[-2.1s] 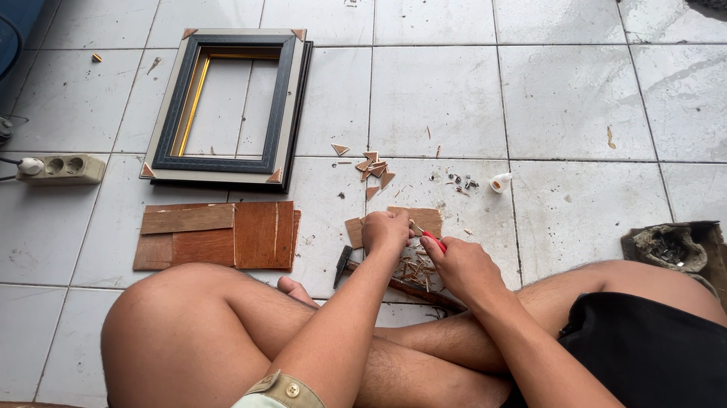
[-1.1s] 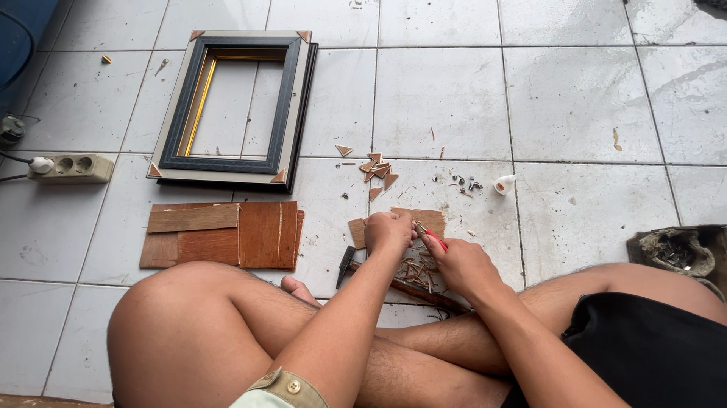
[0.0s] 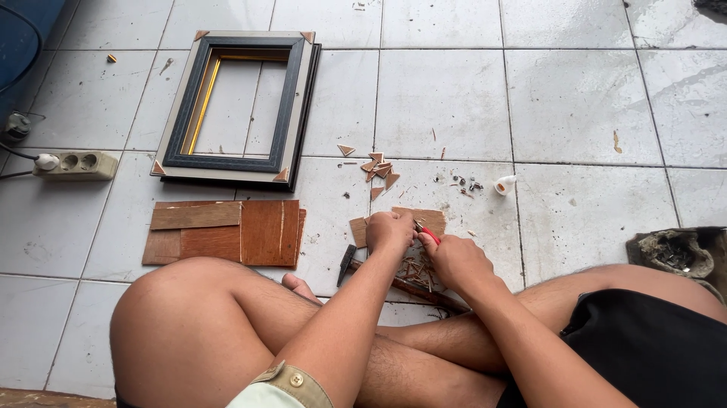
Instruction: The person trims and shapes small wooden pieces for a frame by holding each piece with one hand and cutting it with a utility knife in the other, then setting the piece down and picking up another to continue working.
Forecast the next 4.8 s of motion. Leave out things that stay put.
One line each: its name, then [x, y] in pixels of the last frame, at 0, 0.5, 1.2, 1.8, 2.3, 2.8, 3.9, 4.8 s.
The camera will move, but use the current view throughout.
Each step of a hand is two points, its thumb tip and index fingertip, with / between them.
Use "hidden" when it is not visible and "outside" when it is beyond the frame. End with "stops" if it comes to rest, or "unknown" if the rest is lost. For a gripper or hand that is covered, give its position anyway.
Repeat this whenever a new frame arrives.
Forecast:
red utility knife: [429, 233] [433, 248] [450, 242] [448, 250] [468, 230] [451, 222] [433, 209] [454, 212]
rectangular plywood backing piece: [420, 221] [420, 221] [420, 221] [420, 221] [420, 221] [420, 221] [407, 226] [418, 215]
small plywood triangle: [413, 224] [410, 229] [393, 231] [344, 196] [344, 196] [351, 187] hidden hidden
left hand: [406, 224]/[412, 232] [402, 226]/[410, 233] [395, 234]/[393, 233] [375, 235]/[366, 222] [314, 238]/[304, 225] [351, 223]/[347, 193] [385, 228]/[386, 201] [363, 227]/[355, 214]
right hand: [424, 237]/[435, 258] [431, 251]/[444, 277] [440, 245]/[442, 262] [435, 255]/[442, 271] [462, 244]/[469, 249] [446, 235]/[451, 239] [430, 232]/[431, 220] [447, 225]/[450, 223]

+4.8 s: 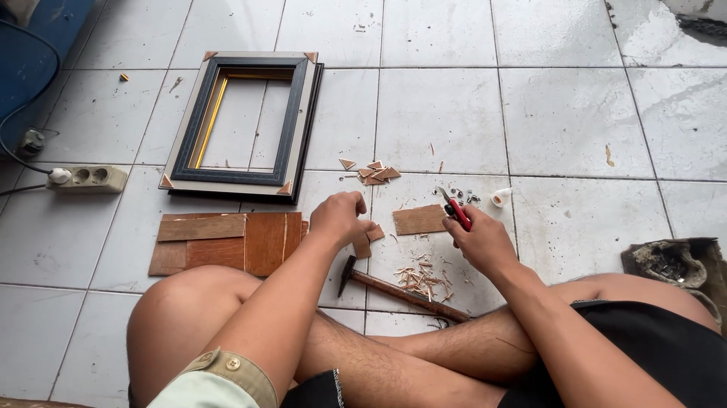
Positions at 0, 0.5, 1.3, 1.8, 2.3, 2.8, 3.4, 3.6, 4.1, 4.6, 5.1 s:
red utility knife: [457, 211] [455, 219] [431, 217] [427, 215] [425, 214] [428, 210] [423, 213] [424, 213] [427, 220] [440, 245] [445, 235]
small plywood square, cut to a triangle: [375, 233] [393, 219] [415, 216] [417, 215] [417, 214] [417, 212] [414, 213] [414, 212] [418, 214] [422, 220] [419, 220]
left hand: [368, 227]/[361, 215] [385, 225]/[390, 215] [408, 222]/[407, 220] [411, 218]/[406, 220] [412, 217]/[407, 218] [412, 215]/[409, 215] [410, 214]/[403, 216] [410, 214]/[404, 216] [413, 215]/[406, 214] [409, 220]/[407, 220] [408, 211]/[412, 204]
right hand: [450, 224]/[453, 223] [449, 227]/[455, 222] [437, 228]/[440, 237] [431, 228]/[437, 237] [430, 226]/[435, 236] [434, 222]/[438, 233] [430, 225]/[436, 233] [430, 225]/[436, 233] [433, 233]/[442, 244] [447, 256]/[455, 266] [451, 249]/[457, 259]

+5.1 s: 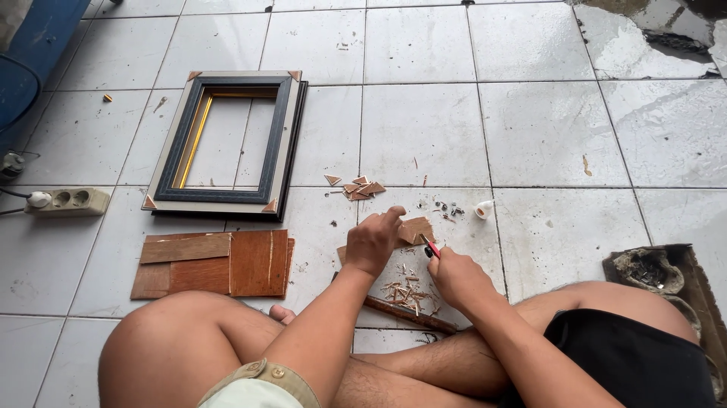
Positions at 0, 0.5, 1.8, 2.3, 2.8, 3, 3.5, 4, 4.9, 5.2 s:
red utility knife: [432, 247] [429, 246] [422, 230] [423, 230] [415, 230] [415, 231] [426, 250] [447, 244] [455, 240] [441, 234]
small plywood square, cut to a triangle: [406, 233] [412, 236] [409, 229] [410, 230] [406, 228] [406, 228] [409, 234] [409, 237] [411, 253] [416, 245]
left hand: [395, 224]/[398, 217] [404, 237]/[404, 235] [407, 233]/[401, 237] [405, 230]/[401, 235] [406, 232]/[399, 236] [406, 232]/[399, 236] [402, 234]/[401, 234] [403, 239]/[405, 236] [409, 258]/[411, 259] [409, 238]/[411, 262]
right hand: [438, 260]/[444, 270] [434, 261]/[439, 270] [428, 242]/[431, 253] [429, 242]/[432, 252] [422, 243]/[428, 251] [421, 244]/[431, 254] [431, 261]/[442, 272] [447, 258]/[448, 272] [434, 258]/[438, 251] [419, 254]/[421, 244]

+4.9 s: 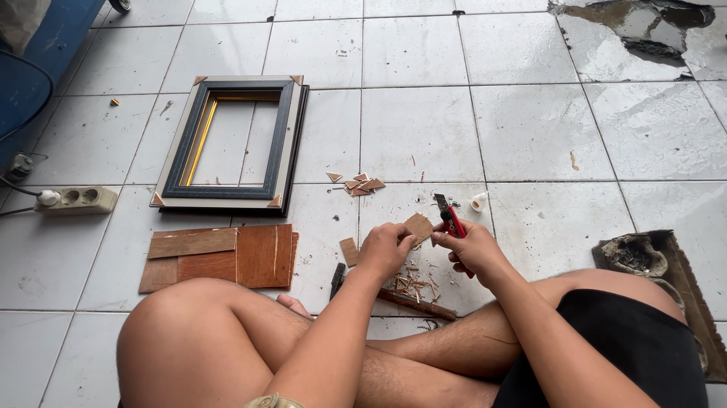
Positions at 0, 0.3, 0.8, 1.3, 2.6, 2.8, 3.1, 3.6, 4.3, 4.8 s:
red utility knife: [452, 222] [439, 216] [436, 241] [425, 243] [422, 241] [420, 238] [421, 237] [447, 218] [448, 204] [440, 227]
small plywood square, cut to a triangle: [411, 236] [416, 228] [404, 232] [406, 232] [406, 232] [406, 232] [406, 232] [417, 220] [424, 206] [408, 220]
left hand: [410, 240]/[411, 242] [409, 222]/[412, 244] [397, 232]/[404, 241] [400, 234]/[406, 241] [400, 234]/[405, 240] [399, 235]/[405, 240] [400, 235]/[404, 240] [408, 219]/[415, 231] [416, 207]/[422, 212] [404, 217]/[409, 232]
right hand: [434, 238]/[436, 233] [420, 235]/[421, 228] [436, 241]/[445, 255] [426, 247]/[439, 259] [421, 243]/[436, 259] [420, 242]/[436, 257] [422, 238]/[437, 258] [429, 221]/[432, 231] [434, 209]/[433, 219] [432, 227]/[440, 246]

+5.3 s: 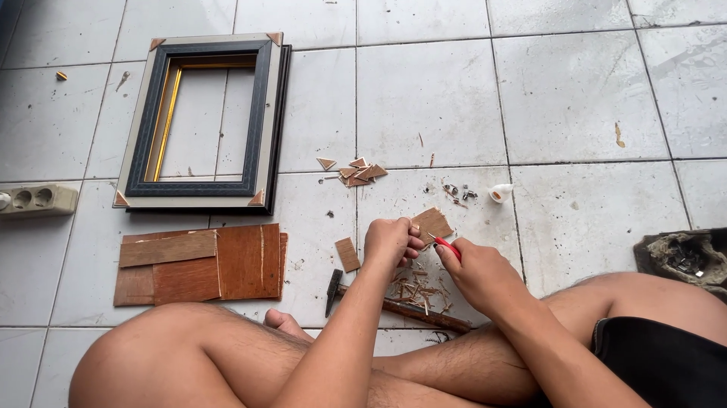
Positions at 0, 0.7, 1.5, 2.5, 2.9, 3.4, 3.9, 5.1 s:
red utility knife: [446, 246] [441, 245] [435, 241] [466, 230] [460, 239] [476, 240] [464, 236] [441, 244]
small plywood square, cut to a triangle: [415, 227] [417, 229] [417, 228] [420, 231] [424, 239] [358, 209] [351, 202] [351, 202]
left hand: [406, 226]/[417, 235] [409, 230]/[418, 237] [409, 229]/[419, 237] [414, 230]/[424, 243] [432, 252]/[437, 260] [352, 229]/[356, 216] [398, 263]/[393, 248] [410, 255]/[411, 252]
right hand: [446, 247]/[452, 262] [443, 248]/[451, 265] [435, 243]/[448, 265] [450, 239]/[449, 256] [437, 256]/[439, 258] [456, 248]/[457, 264] [446, 249]/[449, 244] [429, 257]/[428, 262]

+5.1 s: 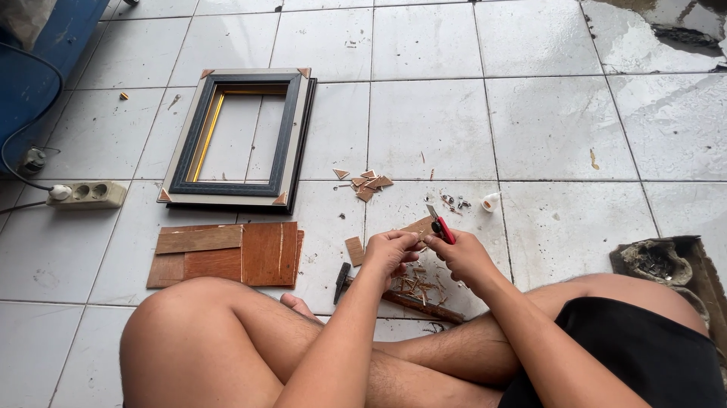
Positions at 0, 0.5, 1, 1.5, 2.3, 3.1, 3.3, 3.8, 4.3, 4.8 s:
red utility knife: [442, 229] [446, 227] [421, 242] [424, 245] [422, 246] [446, 223] [449, 220] [442, 222] [432, 235] [433, 249]
left hand: [415, 239]/[416, 239] [407, 240]/[410, 233] [403, 243]/[404, 242] [404, 244]/[404, 243] [402, 245]/[402, 244] [416, 236]/[415, 231] [416, 232]/[418, 235] [417, 227]/[418, 234] [410, 236]/[411, 241] [407, 238]/[411, 242]
right hand: [431, 239]/[431, 245] [433, 231]/[438, 251] [421, 246]/[428, 265] [422, 248]/[433, 269] [420, 250]/[434, 272] [432, 233]/[431, 237] [435, 229]/[435, 232] [430, 236]/[431, 236] [425, 247]/[428, 252] [434, 249]/[442, 266]

